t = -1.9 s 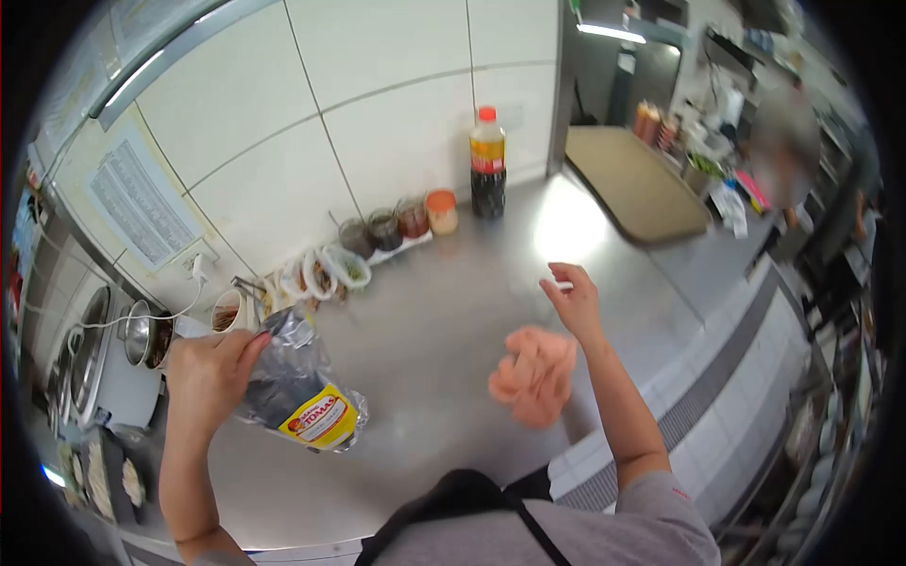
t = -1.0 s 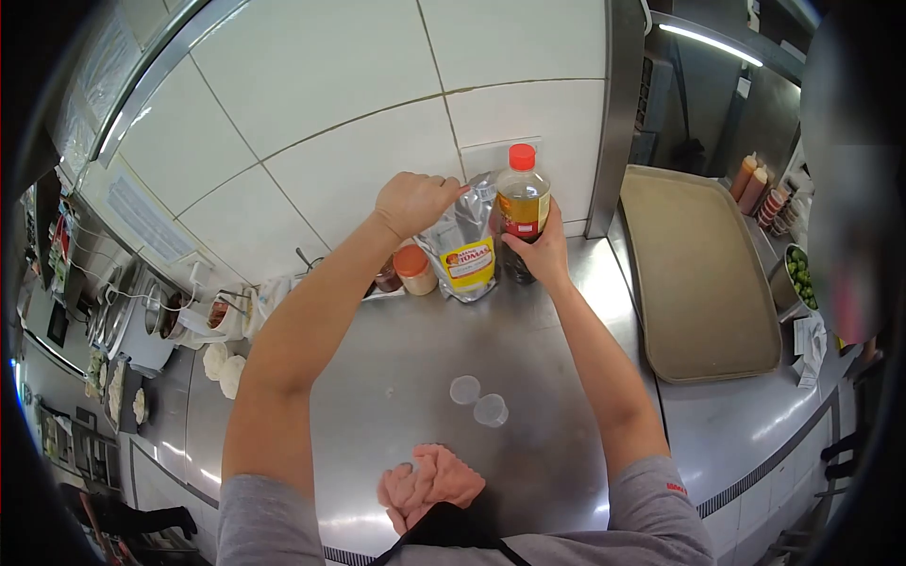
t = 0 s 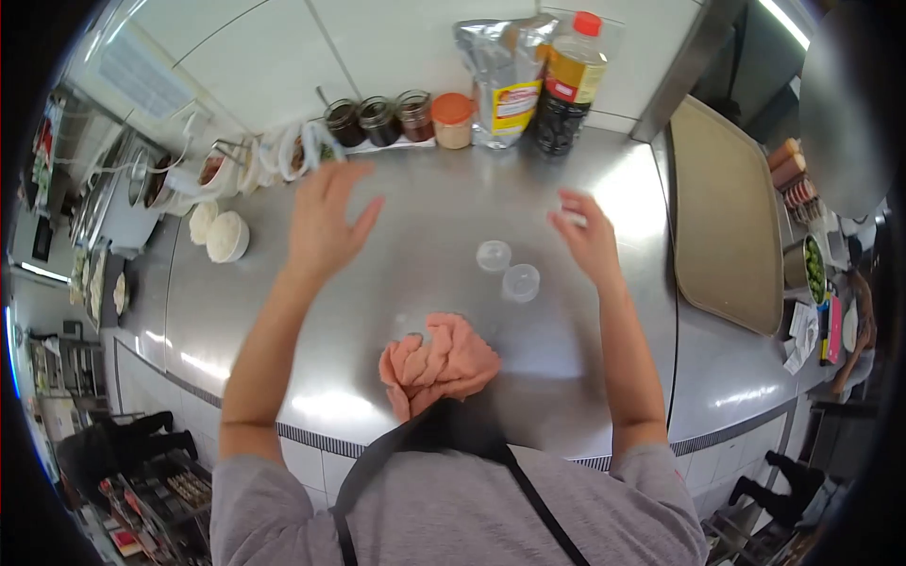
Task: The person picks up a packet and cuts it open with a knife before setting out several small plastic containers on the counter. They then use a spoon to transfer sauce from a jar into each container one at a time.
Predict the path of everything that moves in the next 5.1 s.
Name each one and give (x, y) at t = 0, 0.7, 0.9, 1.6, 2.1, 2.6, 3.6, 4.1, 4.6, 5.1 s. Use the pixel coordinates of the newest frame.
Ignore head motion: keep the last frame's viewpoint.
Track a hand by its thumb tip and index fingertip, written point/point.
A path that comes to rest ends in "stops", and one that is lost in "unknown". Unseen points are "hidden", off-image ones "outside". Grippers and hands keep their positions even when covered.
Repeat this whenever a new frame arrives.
clear plastic cup with hinged lid: (521, 283) (415, 296) (393, 315) (402, 311) stops
clear plastic cup with hinged lid: hidden hidden hidden hidden hidden (155, 218) (237, 335) (245, 330) (249, 337) (249, 341)
left hand: (377, 199)/(369, 168) (339, 401)/(330, 400) (300, 409)/(288, 399) (185, 192)/(167, 180) (184, 178)/(176, 158) (141, 230)/(147, 219) (228, 358)/(225, 323) (239, 350)/(233, 319) (240, 356)/(237, 326) (240, 359)/(236, 326)
right hand: (548, 221)/(562, 192) (392, 324)/(391, 298) (349, 308)/(346, 284) (293, 367)/(293, 354) (293, 365)/(294, 354) (297, 364)/(296, 352) (238, 348)/(238, 341) (253, 344)/(254, 341) (236, 348)/(243, 345) (299, 341)/(300, 334)

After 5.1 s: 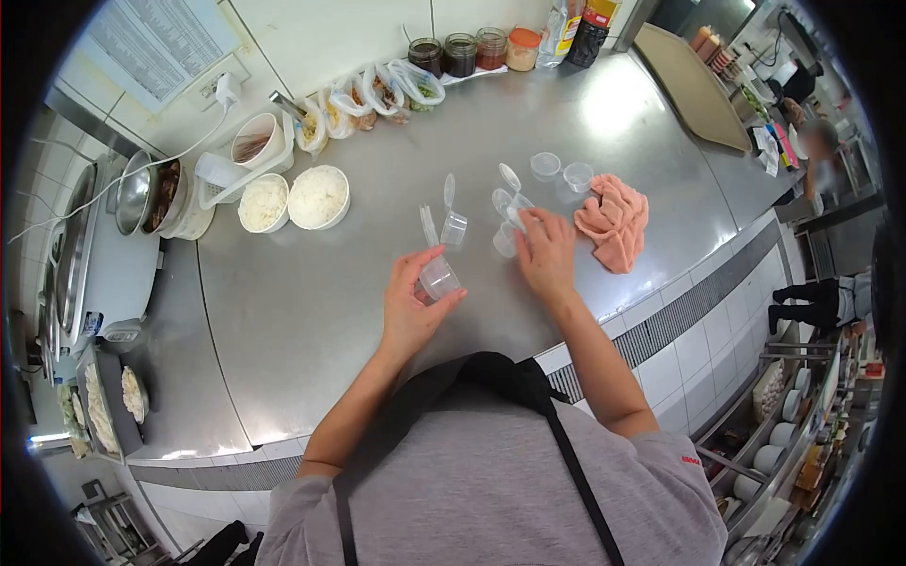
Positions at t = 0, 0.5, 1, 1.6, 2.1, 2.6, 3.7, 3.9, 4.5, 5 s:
pink cloth: (613, 221) (613, 221) (613, 221) (623, 212) (664, 210) (664, 210) (664, 210) (664, 210) (666, 188) (668, 185)
glass jar of dark sauce: (425, 58) (425, 58) (425, 58) (425, 58) (425, 58) (428, 55) (628, 148) (639, 163) (691, 154) (691, 154)
metal spoon: (406, 34) (406, 34) (406, 34) (406, 34) (406, 34) (406, 34) (604, 117) (602, 138) (592, 144) (592, 144)
clear plastic cup with hinged lid: (437, 279) (449, 284) (473, 275) (471, 306) (468, 298) (467, 294) (475, 299) (464, 299) (563, 251) (593, 233)
clear plastic cup with hinged lid: (520, 212) (524, 191) stops
clear plastic cup with hinged lid: hidden (506, 266) (511, 246) (510, 286) stops
left hand: (458, 291)/(439, 248) (473, 302)/(459, 259) (484, 294)/(469, 275) (497, 327)/(469, 296) (475, 289)/(452, 275) (483, 356)/(469, 355) (494, 314)/(441, 287) (483, 311)/(446, 285) (577, 254)/(551, 228) (610, 246)/(587, 219)
right hand: (523, 229)/(525, 218) (518, 270)/(511, 271) (516, 268)/(514, 243) (564, 250)/(560, 226) (637, 140)/(643, 122) (419, 60)/(417, 34) (625, 152)/(625, 118) (627, 177)/(625, 139) (661, 191)/(665, 174) (664, 145)/(668, 132)

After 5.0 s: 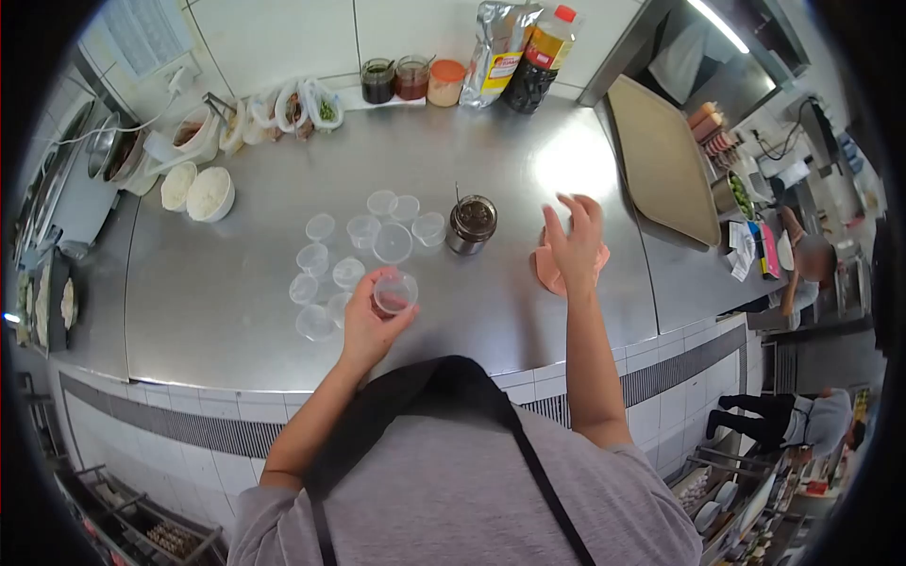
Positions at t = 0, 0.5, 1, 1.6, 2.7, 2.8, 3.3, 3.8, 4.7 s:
metal spoon: (457, 195) (457, 218) (482, 199) (514, 229) (528, 235) (530, 233) (495, 256) (519, 240) (516, 234)
clear plastic cup with hinged lid: (394, 293) (439, 278) (444, 259) (464, 265) (465, 250) (468, 250) stops
left hand: (414, 311)/(396, 275) (464, 288)/(430, 259) (468, 270)/(435, 241) (488, 276)/(456, 244) (478, 267)/(450, 231) (481, 266)/(454, 230) (485, 268)/(456, 232) stops
right hand: (545, 210)/(561, 196) (468, 217)/(468, 213) (493, 190)/(494, 184) (528, 210)/(530, 212) (566, 216)/(557, 225) (569, 213)/(560, 223) (524, 264)/(523, 254) (541, 228)/(536, 232) (561, 211)/(554, 219)

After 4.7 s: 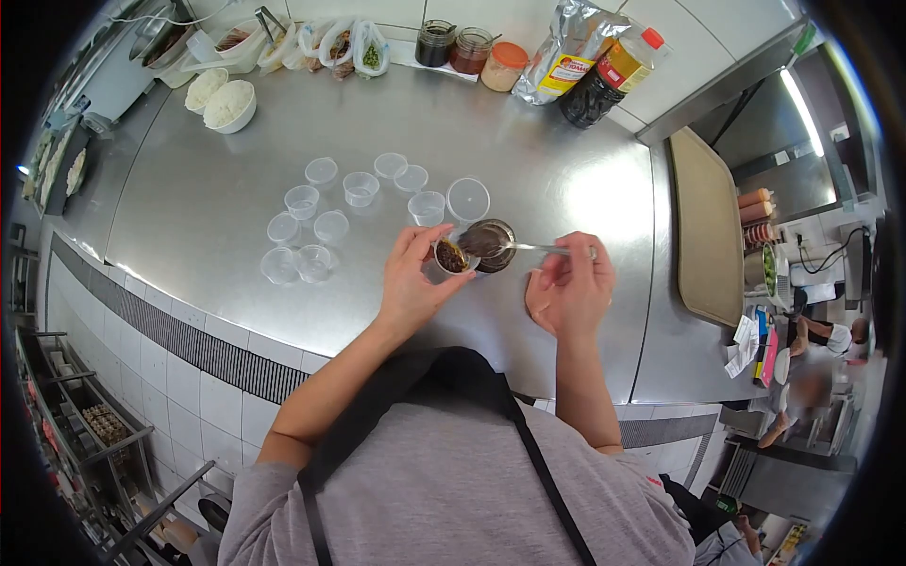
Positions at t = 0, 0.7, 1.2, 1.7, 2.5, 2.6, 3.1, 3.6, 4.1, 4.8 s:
metal spoon: (518, 246) (488, 261) (544, 242) (548, 250) (535, 246) (540, 243) (495, 255) (507, 267) (553, 235) (534, 248)
clear plastic cup with hinged lid: (454, 253) (453, 255) (443, 222) (475, 161) (434, 236) (441, 238) (451, 251) (470, 252) (474, 204) (469, 175)
left hand: (469, 275)/(450, 226) (465, 278)/(449, 228) (451, 240)/(443, 194) (479, 180)/(472, 142) (444, 258)/(425, 213) (456, 258)/(435, 212) (459, 273)/(444, 225) (477, 276)/(465, 227) (477, 230)/(472, 183) (429, 229)/(418, 208)
right hand: (572, 240)/(561, 246) (509, 280)/(511, 274) (611, 246)/(596, 251) (592, 258)/(585, 261) (585, 241)/(570, 248) (596, 241)/(582, 248) (527, 284)/(533, 273) (536, 282)/(540, 275) (616, 239)/(599, 245) (592, 247)/(581, 254)

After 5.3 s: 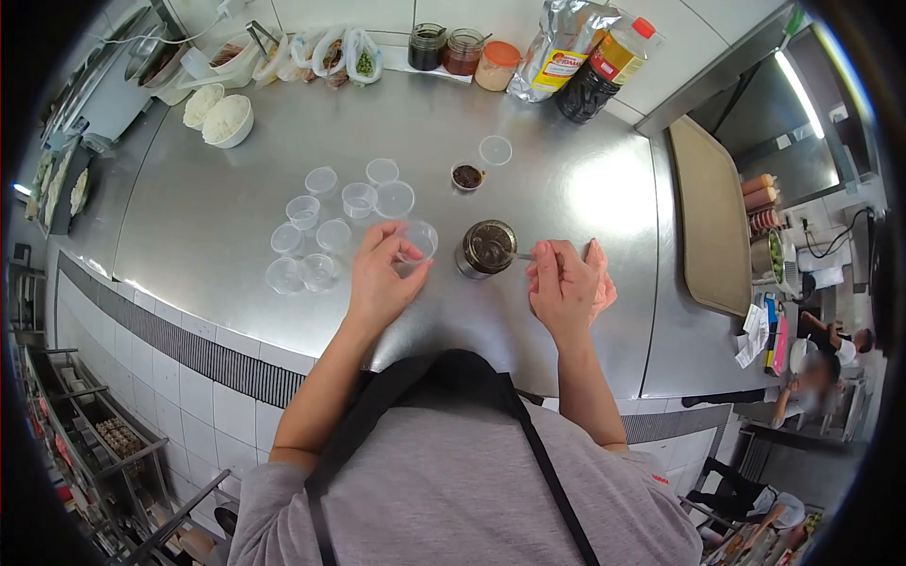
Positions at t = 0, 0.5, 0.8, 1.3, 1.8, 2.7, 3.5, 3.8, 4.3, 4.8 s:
metal spoon: (518, 256) (532, 254) (532, 254) (499, 252) (472, 278) (535, 247) (499, 250) (525, 174) (485, 167) (506, 167)
clear plastic cup with hinged lid: (416, 242) (436, 257) (443, 260) (447, 261) (447, 264) (448, 265) (442, 261) (419, 225) (437, 192) (435, 193)
left hand: (426, 261)/(411, 250) (448, 278)/(417, 232) (454, 280)/(426, 229) (460, 282)/(430, 229) (458, 284)/(432, 232) (459, 284)/(434, 232) (456, 279)/(428, 233) (435, 241)/(409, 197) (448, 205)/(428, 164) (445, 207)/(423, 168)
right hand: (536, 253)/(536, 255) (576, 248)/(561, 252) (576, 253)/(563, 253) (558, 247)/(544, 250) (491, 298)/(494, 290) (589, 238)/(573, 248) (560, 234)/(545, 244) (580, 167)/(565, 172) (511, 146)/(507, 157) (553, 161)/(541, 168)

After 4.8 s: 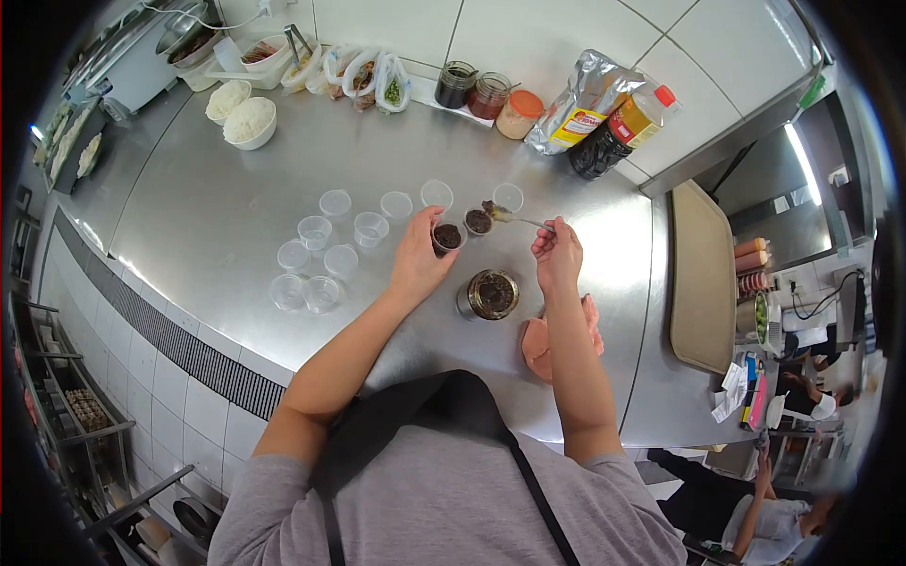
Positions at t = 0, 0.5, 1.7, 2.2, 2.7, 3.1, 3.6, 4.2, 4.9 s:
metal spoon: (517, 218) (546, 266) (524, 256) (500, 215) (495, 223) (511, 223) (546, 256) (520, 297) (521, 308)
clear plastic cup with hinged lid: (447, 236) (442, 230) (449, 272) (449, 198) stops
left hand: (455, 251)/(439, 210) (450, 247)/(429, 204) (457, 290)/(434, 243) (451, 215)/(446, 173) (470, 242)/(461, 196) (467, 242)/(457, 195) (392, 237)/(387, 216) (426, 251)/(419, 228) (474, 245)/(466, 207)
right hand: (561, 218)/(549, 224) (607, 264)/(590, 271) (586, 250)/(569, 258) (523, 199)/(520, 205) (533, 207)/(521, 216) (555, 219)/(542, 227) (604, 248)/(587, 257) (540, 314)/(540, 311) (554, 335)/(555, 329)

